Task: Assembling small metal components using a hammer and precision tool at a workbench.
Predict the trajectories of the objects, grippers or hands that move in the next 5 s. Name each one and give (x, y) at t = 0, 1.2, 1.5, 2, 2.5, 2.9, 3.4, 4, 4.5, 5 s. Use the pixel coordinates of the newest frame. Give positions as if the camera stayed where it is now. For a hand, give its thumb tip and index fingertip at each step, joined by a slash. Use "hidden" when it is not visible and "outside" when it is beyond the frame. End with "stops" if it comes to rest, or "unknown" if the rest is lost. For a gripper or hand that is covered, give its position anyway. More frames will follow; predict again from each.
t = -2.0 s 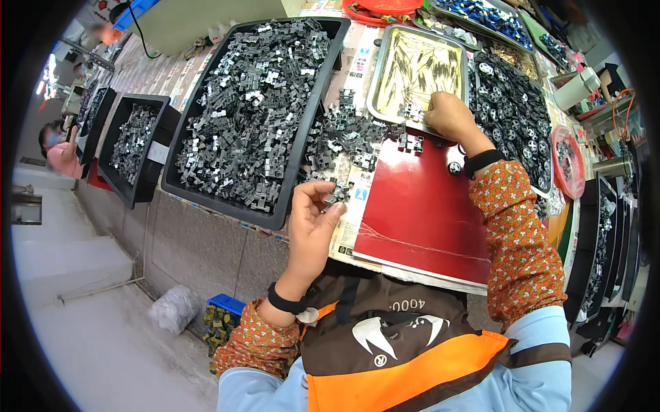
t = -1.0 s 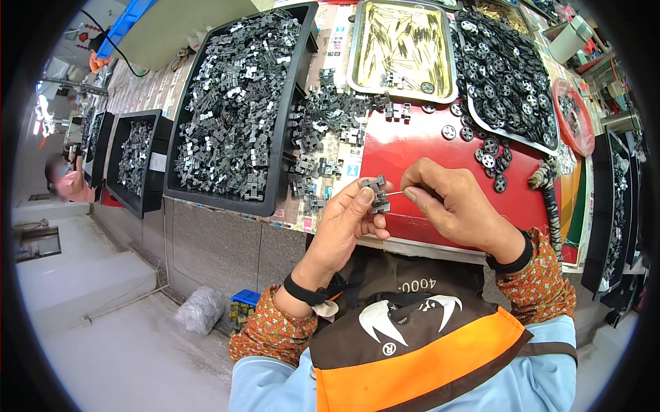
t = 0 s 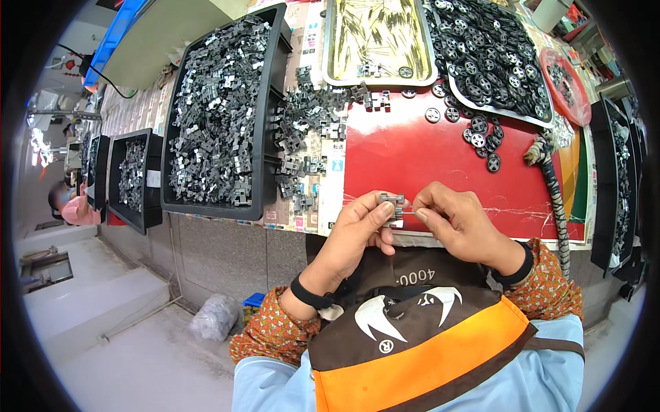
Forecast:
gray toy chassis piece: (392, 209) (399, 213) (398, 213) (408, 214) (410, 203) (419, 206) (406, 190) (391, 179) (409, 161) (410, 157)
thin metal axle pin: (408, 212) (415, 220) (413, 221) (414, 221) (411, 212) (417, 214) (403, 198) (392, 187) (408, 167) hidden
black and silver toy wheel: (493, 163) (493, 163) (493, 163) (493, 163) (493, 163) (493, 163) (493, 164) (459, 165) (416, 168) (416, 168)
left hand: (389, 203)/(401, 203) (398, 211)/(408, 210) (397, 210)/(405, 207) (406, 216)/(414, 211) (405, 212)/(404, 204) (412, 214)/(414, 207) (399, 196)/(401, 191) (386, 191)/(386, 182) (406, 172)/(401, 163) (406, 168)/(402, 162)
right hand: (421, 212)/(422, 208) (427, 221)/(432, 226) (426, 220)/(432, 224) (421, 218)/(425, 225) (423, 211)/(424, 222) (434, 210)/(434, 222) (496, 172)/(497, 157) (468, 162)/(467, 154) (440, 162)/(441, 151) (450, 179)/(451, 173)

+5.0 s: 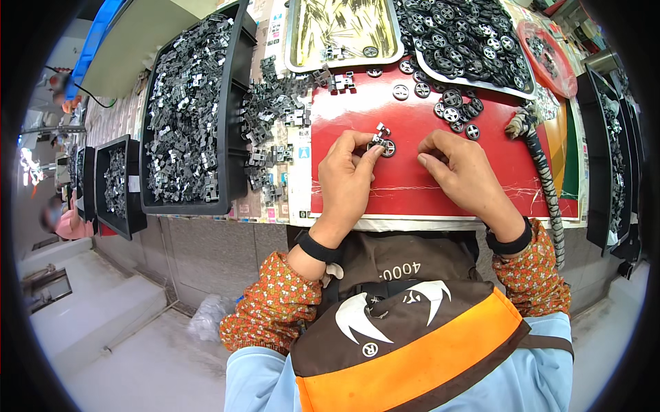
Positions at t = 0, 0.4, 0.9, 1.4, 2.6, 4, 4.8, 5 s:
cloth-wrapped hammer: (539, 163) (539, 163) (539, 163) (539, 163) (539, 163) (539, 163) (541, 138) (510, 146)
gray toy chassis piece: (381, 138) (381, 138) (391, 140) (396, 141) (394, 141) (401, 137) (397, 139) (394, 139)
black and silver toy wheel: (370, 51) (370, 51) (370, 51) (370, 51) (397, 135) (400, 142) stops
left hand: (377, 150)/(373, 144) (377, 152)/(373, 145) (384, 151)/(381, 145) (392, 154)/(387, 148) (392, 149)/(385, 145) (393, 153)/(389, 144) (390, 153)/(386, 147) (387, 153)/(383, 146)
right hand: (424, 158)/(426, 151) (421, 162)/(425, 156) (422, 114)/(426, 110) (382, 26)/(377, 28) (408, 140)/(400, 130) (415, 156)/(397, 139) (544, 152)/(548, 143) (511, 169)/(516, 131)

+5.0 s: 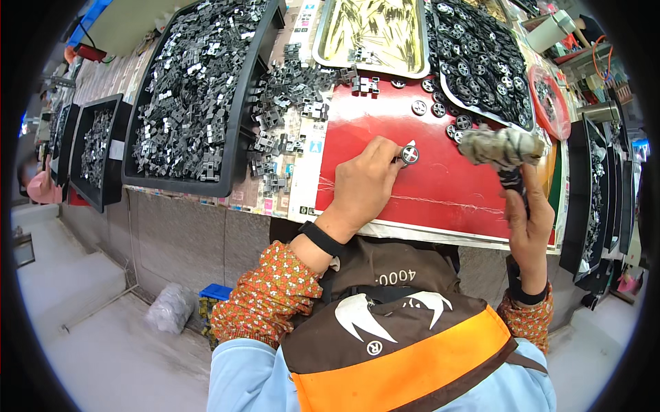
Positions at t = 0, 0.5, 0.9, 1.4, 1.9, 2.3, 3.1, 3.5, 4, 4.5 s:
cloth-wrapped hammer: (510, 175) (479, 140) (454, 148) (449, 163) (528, 180) (540, 190) stops
gray toy chassis piece: (407, 150) (408, 152) (408, 155) (407, 152) (407, 148) (433, 172) (595, 197) hidden hidden hidden
thin metal axle pin: hidden hidden hidden hidden (404, 152) (430, 178) hidden hidden hidden hidden
black and silver toy wheel: hidden hidden hidden hidden (417, 163) (441, 188) hidden hidden hidden hidden
black and silver toy wheel: (409, 154) (412, 156) (413, 156) (403, 149) (390, 140) (416, 168) hidden hidden hidden hidden
left hand: (398, 162)/(397, 155) (399, 163)/(398, 156) (401, 163)/(400, 155) (398, 162)/(398, 153) (403, 157)/(401, 156) (427, 183)/(421, 174) (376, 178)/(377, 170) (317, 118)/(313, 100) (317, 122)/(313, 107) (316, 129)/(322, 118)
right hand: (509, 196)/(518, 163) (484, 164)/(487, 123) (462, 173)/(463, 134) (458, 187)/(458, 147) (528, 195)/(534, 169) (450, 202)/(443, 178) (590, 211)/(593, 202) (593, 205)/(601, 201) (450, 83)/(455, 84) (399, 54)/(403, 55)

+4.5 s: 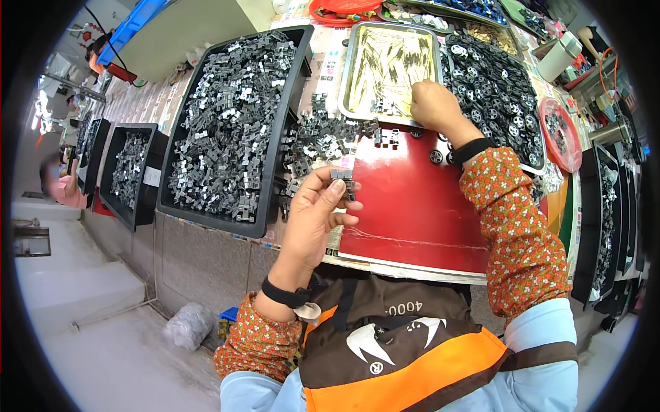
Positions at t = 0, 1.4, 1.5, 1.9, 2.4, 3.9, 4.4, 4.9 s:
gray toy chassis piece: (343, 184) (389, 227) (397, 231) (398, 211) (391, 213) (398, 211) (401, 197) (412, 196)
thin metal axle pin: hidden (406, 233) (408, 234) (410, 217) (406, 224) (399, 220) (401, 204) hidden
black and silver toy wheel: (487, 200) (487, 200) (487, 200) (487, 200) (487, 200) (457, 212) (416, 207) (417, 207)
left hand: (339, 182)/(345, 171) (383, 227)/(392, 222) (389, 231)/(398, 227) (385, 210)/(389, 188) (390, 223)/(387, 212) (396, 221)/(394, 210) (401, 207)/(396, 197) (409, 205)/(405, 195)
right hand: (416, 100)/(419, 100) (412, 232)/(411, 236) (412, 231)/(411, 236) (421, 225)/(422, 219) (414, 226)/(415, 227) (464, 209)/(468, 207) (429, 205)/(436, 202) (442, 213)/(448, 209)

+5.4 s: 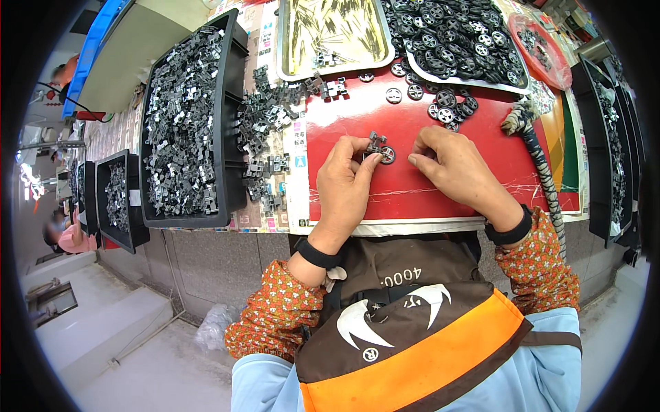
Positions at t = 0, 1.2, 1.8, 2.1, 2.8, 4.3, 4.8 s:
cloth-wrapped hammer: (537, 159) (537, 159) (537, 159) (537, 159) (537, 159) (443, 125) (444, 133)
gray toy chassis piece: (375, 144) (392, 141) (397, 141) (398, 141) (399, 139) (391, 147) (393, 148)
black and silver toy wheel: (393, 96) (392, 95) (389, 142) (392, 143) (391, 144) (393, 147) (395, 148)
left hand: (373, 155)/(367, 145) (391, 156)/(385, 147) (395, 154)/(386, 146) (396, 153)/(387, 145) (394, 154)/(387, 144) (389, 156)/(382, 149) (390, 156)/(383, 150)
right hand: (416, 157)/(423, 152) (401, 95)/(405, 87) (409, 144)/(402, 136) (412, 143)/(407, 136) (417, 156)/(401, 142) (471, 153)/(449, 113) (471, 165)/(447, 126)

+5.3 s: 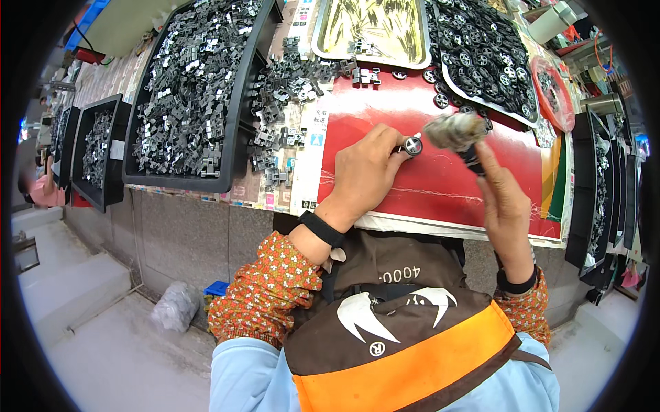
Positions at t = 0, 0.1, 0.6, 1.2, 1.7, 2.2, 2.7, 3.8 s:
cloth-wrapped hammer: (468, 152) (499, 149) (528, 173) (531, 185) stops
gray toy chassis piece: (409, 143) (400, 143) (411, 144) (432, 170) hidden hidden hidden hidden
thin metal axle pin: hidden hidden (410, 151) (430, 174) hidden hidden hidden hidden
black and silver toy wheel: hidden (404, 153) (428, 156) (444, 175) hidden hidden hidden hidden
black and silver toy wheel: (412, 145) (400, 138) (393, 143) (415, 172) hidden hidden hidden hidden
gray toy chassis piece: hidden hidden hidden hidden hidden (300, 138) (303, 136) (332, 147)
left hand: (402, 154)/(399, 142) (398, 150)/(394, 139) (412, 158)/(408, 150) (425, 182)/(419, 170) (325, 166)/(326, 157) (301, 147)/(298, 130) (303, 140)/(303, 126) (327, 148)/(334, 130)
right hand: (483, 183)/(481, 144) (504, 177)/(513, 142) (524, 185)/(529, 165) (438, 190)/(437, 167) (609, 207)/(612, 200) (555, 136)/(557, 120) (413, 56)/(415, 58) (391, 111)/(386, 106)

